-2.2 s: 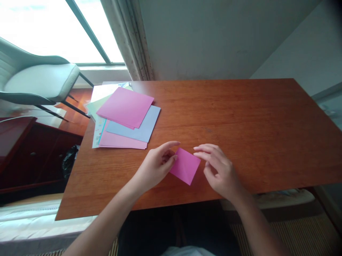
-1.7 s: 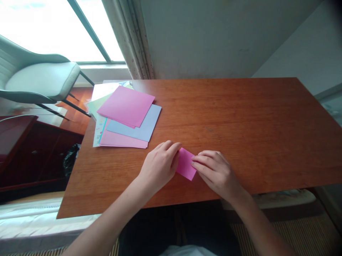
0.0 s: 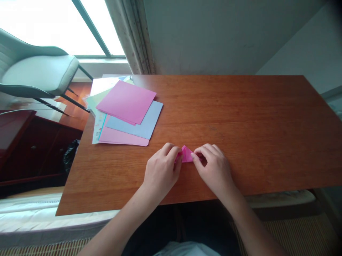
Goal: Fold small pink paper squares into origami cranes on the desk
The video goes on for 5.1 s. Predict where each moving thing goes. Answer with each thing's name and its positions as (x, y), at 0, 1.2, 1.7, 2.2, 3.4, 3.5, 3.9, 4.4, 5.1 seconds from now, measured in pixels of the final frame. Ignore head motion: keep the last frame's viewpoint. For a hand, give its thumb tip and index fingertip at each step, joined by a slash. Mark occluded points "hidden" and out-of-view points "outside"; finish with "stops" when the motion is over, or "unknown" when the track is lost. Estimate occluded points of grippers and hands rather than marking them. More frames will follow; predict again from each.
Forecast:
left hand: (179, 155)/(180, 154) (180, 155)/(184, 151) (185, 154)/(185, 151) (185, 153)/(184, 148) (186, 168)/(190, 159) (186, 167)/(189, 158) (184, 161)/(188, 156) (182, 162)/(186, 158) (173, 155)/(175, 160)
right hand: (194, 154)/(195, 159) (195, 151)/(197, 159) (194, 151)/(196, 158) (194, 151)/(196, 158) (201, 155)/(202, 160) (202, 155)/(202, 160) (204, 160)/(200, 159) (196, 153)/(199, 158) (194, 151)/(198, 157)

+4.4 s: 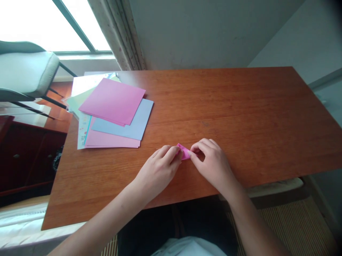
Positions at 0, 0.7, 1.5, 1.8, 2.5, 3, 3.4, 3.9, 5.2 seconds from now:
left hand: (176, 161)/(181, 157) (167, 155)/(169, 160) (169, 153)/(167, 159) (169, 154)/(167, 159) (185, 181)/(190, 158) (192, 183)/(189, 157) (201, 194)/(188, 157) (200, 192)/(189, 157) (174, 195)/(171, 159)
right hand: (191, 151)/(193, 156) (189, 149)/(192, 155) (188, 150)/(192, 155) (188, 150)/(192, 155) (188, 149)/(192, 155) (188, 149)/(192, 155) (192, 150)/(192, 153) (193, 153)/(191, 147) (201, 154)/(192, 148)

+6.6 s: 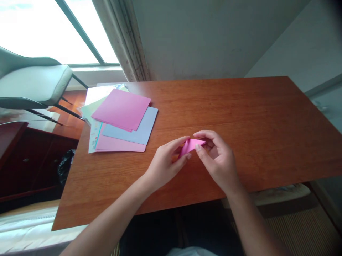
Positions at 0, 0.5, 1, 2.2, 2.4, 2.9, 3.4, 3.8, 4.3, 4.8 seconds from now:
small folded pink origami paper: (191, 146) (185, 142) (187, 142) (187, 144) (185, 145) (179, 149) (176, 151) (174, 149) (187, 152) (188, 154)
left hand: (190, 155)/(191, 140) (189, 151)/(194, 147) (190, 155)/(197, 145) (187, 156)/(196, 141) (184, 153)/(192, 141) (178, 154)/(186, 139) (173, 154)/(182, 143) (172, 155)/(182, 142) (180, 155)/(190, 140) (181, 156)/(190, 141)
right hand: (198, 146)/(196, 137) (195, 147)/(192, 139) (188, 151)/(187, 148) (190, 152)/(188, 146) (188, 153)/(185, 145) (189, 158)/(183, 149) (186, 161)/(186, 150) (179, 161)/(179, 149) (193, 151)/(187, 143) (196, 156)/(183, 144)

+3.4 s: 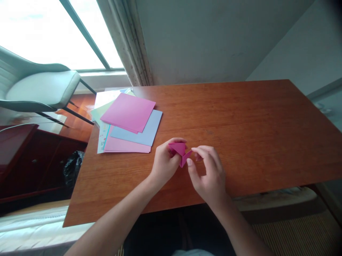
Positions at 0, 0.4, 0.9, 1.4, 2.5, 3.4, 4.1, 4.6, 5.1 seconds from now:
small folded pink origami paper: (180, 151) (178, 150) (191, 153) (192, 155) (194, 153) (194, 157) (192, 156) (193, 161) (194, 165)
left hand: (177, 155)/(186, 144) (177, 156)/(186, 144) (184, 155)/(194, 141) (185, 157)/(194, 142) (190, 155)/(198, 152) (199, 158)/(193, 158) (198, 156)/(195, 157) (195, 153)/(195, 155) (197, 157)/(195, 159)
right hand: (191, 161)/(191, 151) (184, 161)/(184, 150) (197, 152)/(191, 144) (200, 156)/(188, 145) (201, 155)/(190, 146) (199, 147)/(194, 153) (198, 151)/(197, 155) (197, 157)/(196, 160) (198, 159)/(197, 164)

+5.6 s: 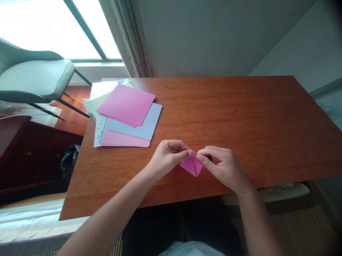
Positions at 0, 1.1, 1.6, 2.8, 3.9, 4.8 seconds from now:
small folded pink origami paper: (193, 164) (196, 145) (193, 141) (198, 152) (194, 156) (192, 154)
left hand: (196, 154)/(192, 157) (202, 156)/(196, 156) (196, 149)/(195, 153) (201, 162)/(194, 166) (195, 149)/(190, 159) (186, 162)/(191, 158)
right hand: (197, 157)/(197, 162) (204, 144)/(201, 148) (198, 154)/(196, 150) (201, 142)/(200, 149) (197, 151)/(195, 157) (202, 153)/(195, 151)

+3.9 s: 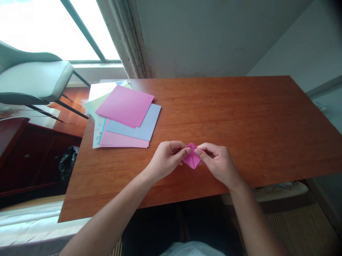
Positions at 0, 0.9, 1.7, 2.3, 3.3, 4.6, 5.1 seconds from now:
left hand: (194, 149)/(189, 160) (185, 162)/(190, 158) (185, 162)/(188, 160) (185, 157)/(187, 157) (185, 149)/(183, 152) (182, 152)/(181, 154) (183, 155)/(188, 151)
right hand: (195, 151)/(194, 157) (200, 153)/(194, 151) (200, 161)/(194, 158) (198, 155)/(193, 157) (196, 149)/(195, 151) (198, 153)/(195, 156) (197, 154)/(195, 156)

